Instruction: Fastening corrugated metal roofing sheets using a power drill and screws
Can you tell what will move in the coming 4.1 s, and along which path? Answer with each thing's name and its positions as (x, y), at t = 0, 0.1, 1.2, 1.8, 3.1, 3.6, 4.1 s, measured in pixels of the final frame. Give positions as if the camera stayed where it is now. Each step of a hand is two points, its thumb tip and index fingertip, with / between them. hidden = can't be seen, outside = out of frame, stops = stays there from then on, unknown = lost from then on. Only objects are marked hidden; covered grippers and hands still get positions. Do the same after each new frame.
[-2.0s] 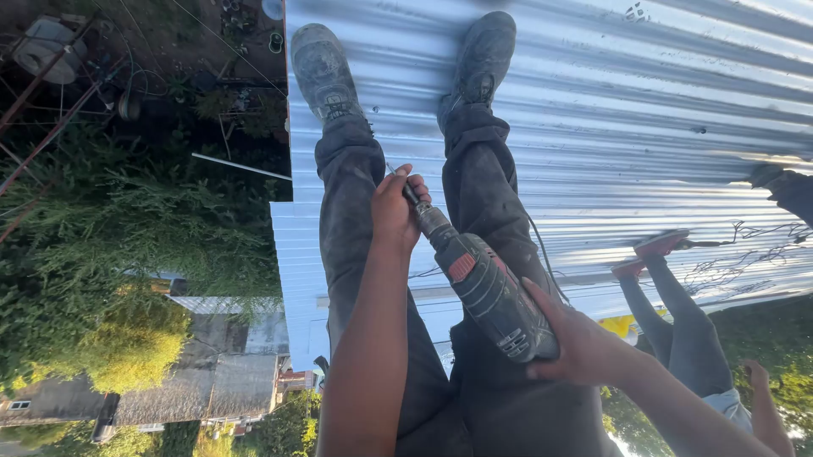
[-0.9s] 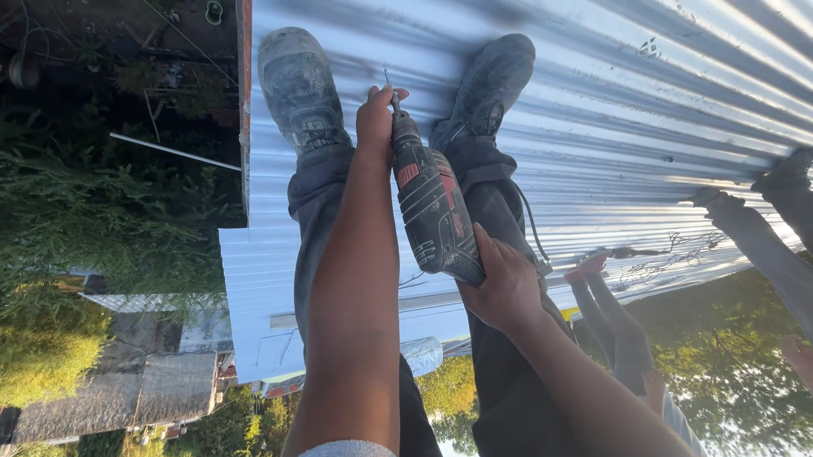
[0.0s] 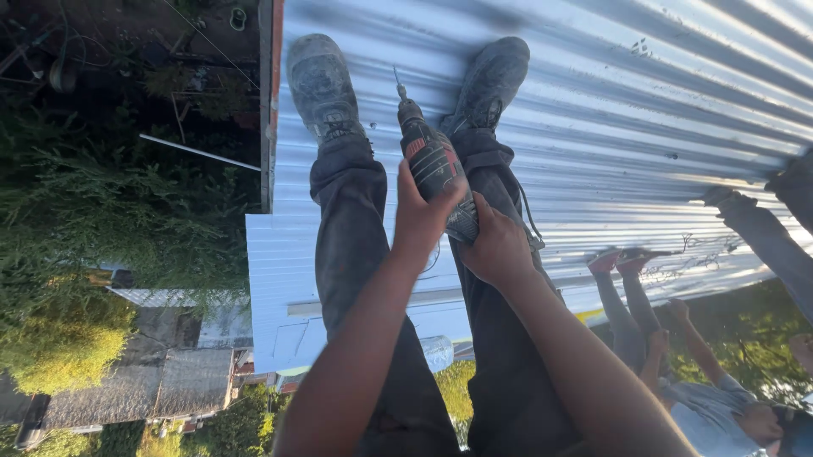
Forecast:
black and red corded power drill: (434, 168) (436, 166) (435, 162) (426, 143) (424, 133) (425, 127) (428, 121)
left hand: (461, 155)/(403, 146) (479, 184)/(407, 163) (450, 171)/(405, 156) (443, 154)/(395, 142) (433, 138)/(392, 125) (436, 133)/(395, 120) (440, 123)/(398, 109)
right hand: (466, 236)/(473, 191) (467, 236)/(474, 192) (463, 226)/(476, 186) (449, 214)/(466, 174) (447, 200)/(463, 164) (442, 192)/(464, 158) (452, 191)/(465, 155)

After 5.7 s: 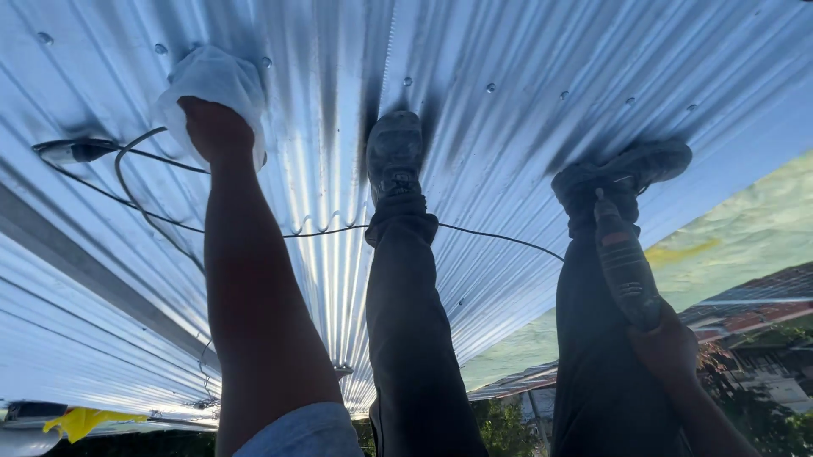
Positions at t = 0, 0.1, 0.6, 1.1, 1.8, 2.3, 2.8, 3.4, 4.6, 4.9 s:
black and red corded power drill: (625, 269) (615, 274) (616, 264) (640, 283) (754, 332) (782, 318) (783, 321) (791, 329) (762, 217) (765, 216)
silver roofing screw: hidden hidden hidden (438, 340) outside outside outside outside (677, 121) (693, 119)
left hand: (191, 97)/(200, 81) (198, 106)/(193, 106) (187, 123)/(189, 117) (416, 331)/(408, 326) outside outside outside outside (676, 126)/(663, 130) (688, 126)/(677, 130)
right hand: (632, 330)/(644, 310) (625, 329)/(641, 300) (619, 327)/(633, 300) (646, 337)/(654, 303) (753, 402)/(734, 377) (795, 381)/(768, 360) (801, 400)/(783, 373) (809, 402)/(788, 368) (768, 271)/(772, 249) (769, 269)/(775, 247)

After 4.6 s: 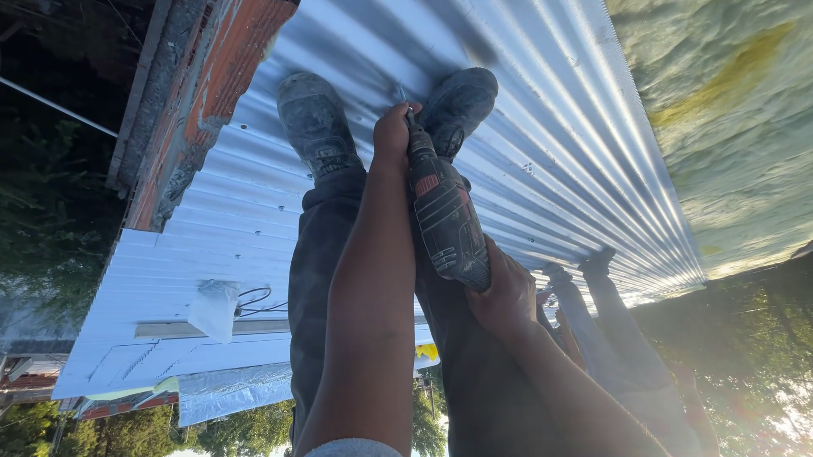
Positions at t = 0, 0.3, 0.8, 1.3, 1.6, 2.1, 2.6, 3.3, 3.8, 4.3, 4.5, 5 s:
black and red corded power drill: (445, 216) (443, 216) (440, 218) (440, 217) (429, 200) (427, 198) (431, 206) (431, 191) (428, 196) (425, 197) (425, 188) (425, 190)
left hand: (408, 100)/(416, 97) (406, 100)/(416, 98) (401, 103)/(413, 102) (404, 105)/(412, 107) (459, 202)/(396, 171) (457, 211)/(394, 176) (473, 219)/(408, 176) (469, 213)/(404, 170) (464, 211)/(400, 168) (464, 209)/(398, 165) (460, 208)/(396, 163) (467, 213)/(403, 161)
right hand: (469, 278)/(485, 238) (465, 277)/(483, 237) (463, 277)/(481, 237) (462, 278)/(479, 235) (450, 282)/(467, 236) (438, 274)/(457, 230) (447, 285)/(463, 237) (446, 275)/(460, 230) (445, 275)/(457, 228) (443, 271)/(453, 228) (441, 271)/(452, 227) (434, 268)/(447, 224)

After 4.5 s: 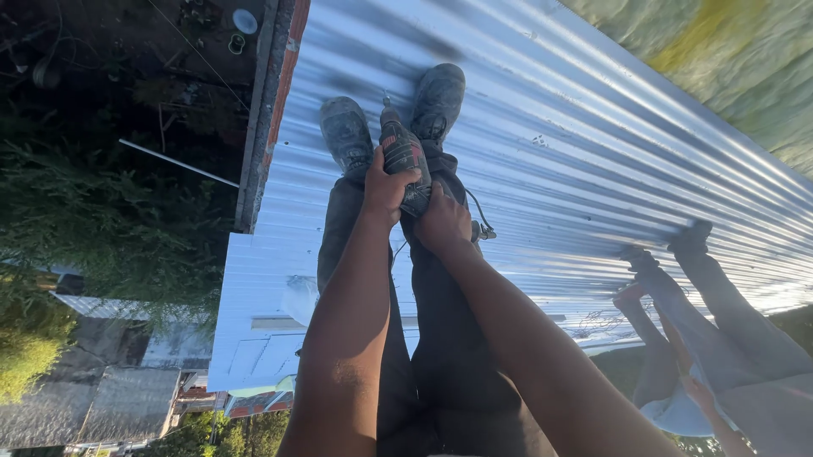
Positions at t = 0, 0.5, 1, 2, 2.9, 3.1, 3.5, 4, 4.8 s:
black and red corded power drill: (404, 156) (405, 158) (403, 159) (406, 157) (411, 175) (444, 240) (431, 252) (409, 269) (405, 279)
silver roofing screw: (385, 95) (385, 95) (385, 95) (385, 95) (385, 95) (372, 98) (385, 117) (403, 145) (530, 237)
left hand: (428, 165)/(384, 143) (430, 167)/(386, 140) (435, 166)/(390, 138) (433, 164)/(388, 136) (413, 144)/(381, 140) (373, 122)/(368, 102) (371, 93)/(372, 94) (400, 148)/(397, 161) (526, 240)/(526, 252)
right hand: (426, 217)/(435, 186) (423, 218)/(434, 185) (423, 216)/(432, 185) (423, 215)/(434, 184) (431, 230)/(439, 193) (452, 300)/(468, 260) (431, 302)/(452, 274) (415, 313)/(431, 285) (410, 314)/(424, 285)

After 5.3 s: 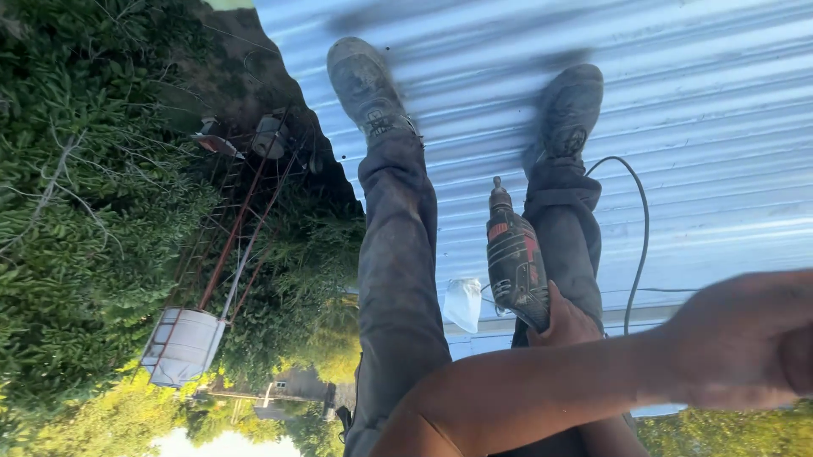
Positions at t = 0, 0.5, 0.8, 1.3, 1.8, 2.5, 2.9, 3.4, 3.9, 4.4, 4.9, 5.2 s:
black and red corded power drill: (514, 263) (544, 282) (562, 285) (490, 263) (468, 161) (527, 170) (518, 201) (568, 143) outside (538, 137) (519, 233) (521, 284)
silver roofing screw: (476, 152) (411, 148) (416, 138) (375, 120) (443, 44) (415, 72) (453, 144) (424, 139) stops
silver roofing screw: hidden hidden hidden hidden hidden hidden hidden hidden hidden hidden (428, 312) (394, 253)
right hand: (539, 312)/(548, 285) (564, 344)/(584, 306) (583, 354)/(606, 303) (523, 342)/(536, 281) (505, 229)/(509, 167) (555, 274)/(580, 196) (553, 279)/(555, 202) (629, 237)/(654, 180) (760, 77)/outside (598, 224)/(603, 177) (561, 296)/(541, 244) (577, 337)/(537, 280)

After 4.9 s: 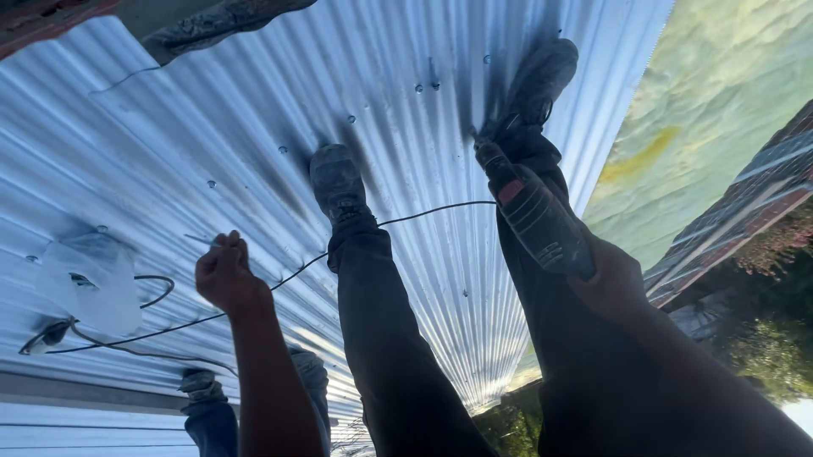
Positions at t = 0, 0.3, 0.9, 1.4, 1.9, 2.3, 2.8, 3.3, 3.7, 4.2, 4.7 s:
black and red corded power drill: (537, 218) (559, 254) (684, 223) (647, 185) (630, 134) (614, 123) (580, 125) (627, 80) (626, 65) (645, 64) (639, 69)
silver roofing screw: (203, 240) (491, 123) (709, 57) (607, 58) (584, 23) (551, 33) (597, 18) stops
left hand: (242, 246)/(229, 251) (458, 151)/(458, 133) (611, 77)/(619, 73) (553, 79)/(548, 83) (529, 56)/(532, 66) (506, 57)/(501, 72) (551, 51)/(520, 54) (655, 98)/(608, 54) (631, 55)/(594, 33) (650, 72)/(621, 42) (640, 77)/(613, 48)
right hand: (569, 278)/(578, 234) (599, 306)/(607, 251) (717, 284)/(711, 236) (673, 251)/(674, 200) (651, 183)/(656, 158) (635, 178)/(640, 151) (635, 169)/(632, 139) (621, 153)/(614, 133) (645, 128)/(625, 120) (663, 134)/(641, 120) (662, 132)/(640, 121)

